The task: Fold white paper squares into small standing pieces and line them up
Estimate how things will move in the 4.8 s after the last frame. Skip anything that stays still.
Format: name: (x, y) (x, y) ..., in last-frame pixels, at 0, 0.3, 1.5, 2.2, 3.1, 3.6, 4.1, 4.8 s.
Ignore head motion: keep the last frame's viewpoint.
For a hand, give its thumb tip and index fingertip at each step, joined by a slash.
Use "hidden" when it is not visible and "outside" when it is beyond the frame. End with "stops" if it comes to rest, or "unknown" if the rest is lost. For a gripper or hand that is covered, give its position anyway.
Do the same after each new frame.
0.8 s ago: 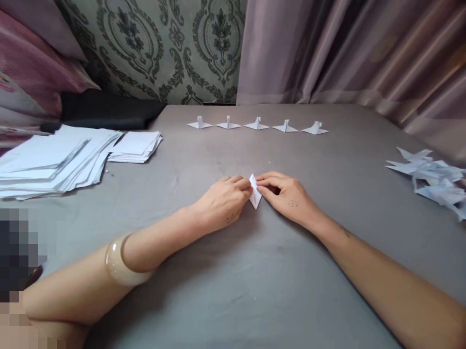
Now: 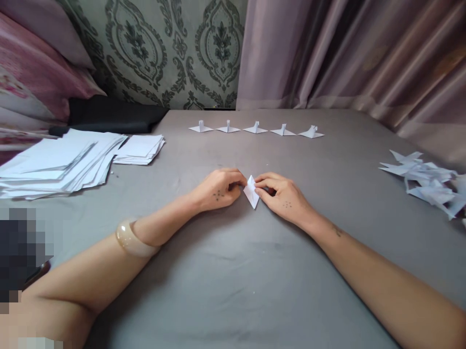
left hand: (234, 188)/(247, 189) (242, 192)/(253, 192) (246, 179)/(246, 176) (248, 189)/(249, 178) (243, 194)/(242, 195) (244, 192)/(241, 194) (243, 190)/(239, 195) (244, 195)/(244, 199)
right hand: (259, 189)/(252, 191) (259, 193)/(253, 194) (254, 185)/(251, 185) (256, 197)/(254, 188) (259, 193)/(255, 200) (256, 191)/(258, 197) (257, 192)/(259, 199) (259, 195)/(251, 196)

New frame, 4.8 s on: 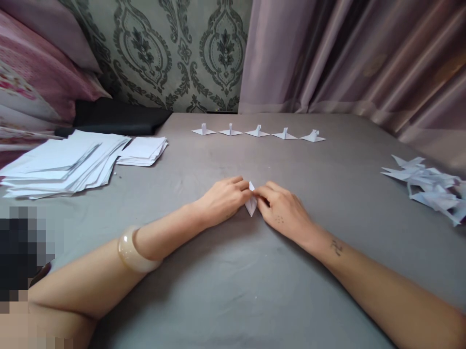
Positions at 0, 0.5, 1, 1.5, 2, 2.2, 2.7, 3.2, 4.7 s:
white folded origami paper: (251, 202) (250, 200) (252, 200) (257, 186) (263, 179) (263, 182) (256, 177) (259, 179) (261, 191)
right hand: (261, 198)/(254, 199) (272, 210)/(259, 203) (270, 206)/(259, 204) (267, 189)/(267, 174) (265, 186)/(267, 174) (265, 187)/(265, 179) (268, 187)/(269, 181) (266, 185)/(264, 187) (268, 197)/(256, 190)

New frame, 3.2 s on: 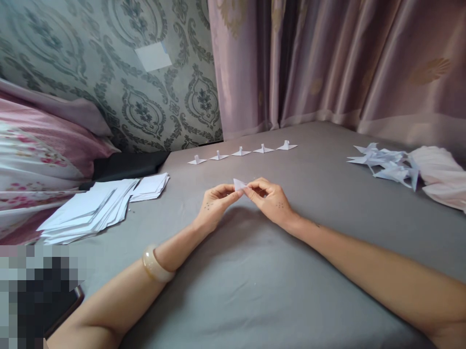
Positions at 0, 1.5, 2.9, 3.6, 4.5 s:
white folded origami paper: (240, 186) (242, 194) (238, 192) (246, 201) (246, 201)
left hand: (242, 194)/(242, 191) (242, 194)/(237, 196) (241, 192)/(240, 194) (249, 197)/(252, 200) (248, 193)/(251, 199)
right hand: (245, 189)/(245, 192) (246, 197)/(238, 194) (241, 199)/(246, 201) (244, 191)/(245, 195) (244, 188)/(245, 195)

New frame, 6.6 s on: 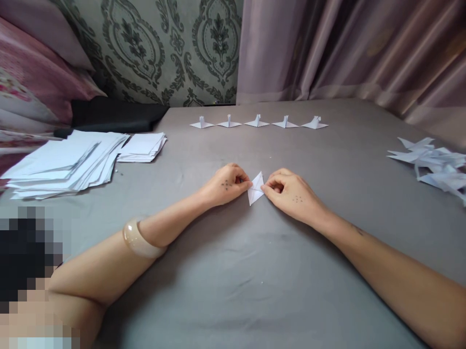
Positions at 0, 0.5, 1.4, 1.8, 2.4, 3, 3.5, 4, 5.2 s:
white folded origami paper: (256, 189) (255, 190) (258, 191) (262, 181) (263, 184) (264, 177) (265, 195) (266, 189) (264, 187)
left hand: (250, 184)/(249, 187) (250, 184)/(249, 185) (267, 203)/(260, 190) (263, 196)/(255, 198) (262, 188)/(262, 189) (260, 175)/(257, 179) (249, 199)/(261, 195) (258, 197)/(257, 200) (261, 193)/(256, 198)
right hand: (265, 187)/(267, 195) (264, 187)/(267, 191) (273, 183)/(257, 181) (274, 182)/(262, 178) (267, 183)/(262, 184) (268, 174)/(263, 174) (269, 187)/(266, 189) (284, 199)/(272, 197) (272, 190)/(273, 195)

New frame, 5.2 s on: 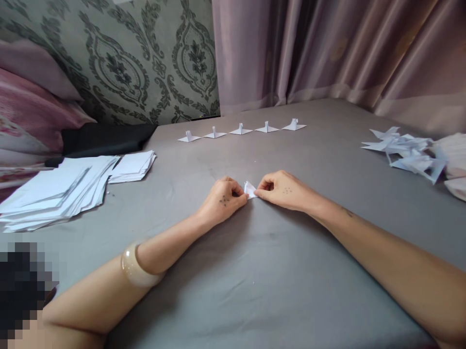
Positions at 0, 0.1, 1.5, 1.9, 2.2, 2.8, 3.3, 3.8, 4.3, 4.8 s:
white folded origami paper: (250, 190) (250, 190) (244, 183) (246, 176) (247, 180) (242, 174) (241, 175) (244, 184) (245, 192) (246, 192)
left hand: (247, 196)/(243, 202) (247, 196)/(243, 202) (247, 188)/(245, 190) (245, 185)/(247, 186) (246, 188)/(250, 190) (241, 182)/(244, 179) (235, 174)/(244, 179) (244, 187)/(247, 182) (240, 191)/(242, 192) (242, 192)/(240, 198)
right hand: (257, 192)/(260, 196) (257, 192)/(260, 196) (247, 190)/(253, 191) (246, 186)/(250, 178) (248, 185)/(249, 189) (250, 182)/(250, 181) (251, 182)/(250, 179) (248, 187)/(247, 184) (250, 190)/(250, 194) (253, 190)/(251, 194)

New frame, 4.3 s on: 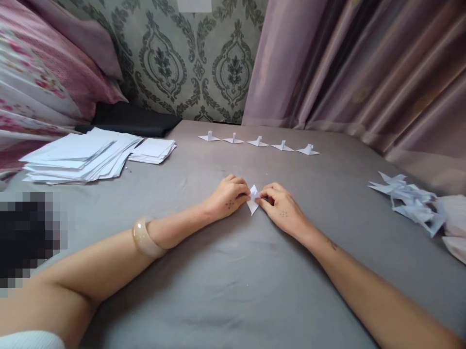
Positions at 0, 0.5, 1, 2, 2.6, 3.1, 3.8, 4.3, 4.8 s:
left hand: (250, 197)/(250, 199) (251, 198)/(247, 204) (250, 200)/(250, 197) (241, 192)/(247, 190) (249, 196)/(248, 198) (250, 196)/(248, 197) (250, 197)/(248, 199) (240, 203)/(249, 207) (245, 201)/(250, 199)
right hand: (259, 199)/(258, 202) (261, 199)/(258, 203) (272, 200)/(264, 193) (269, 198)/(262, 196) (260, 198)/(260, 203) (259, 197)/(261, 200) (261, 200)/(259, 204) (264, 206)/(254, 208) (266, 204)/(261, 203)

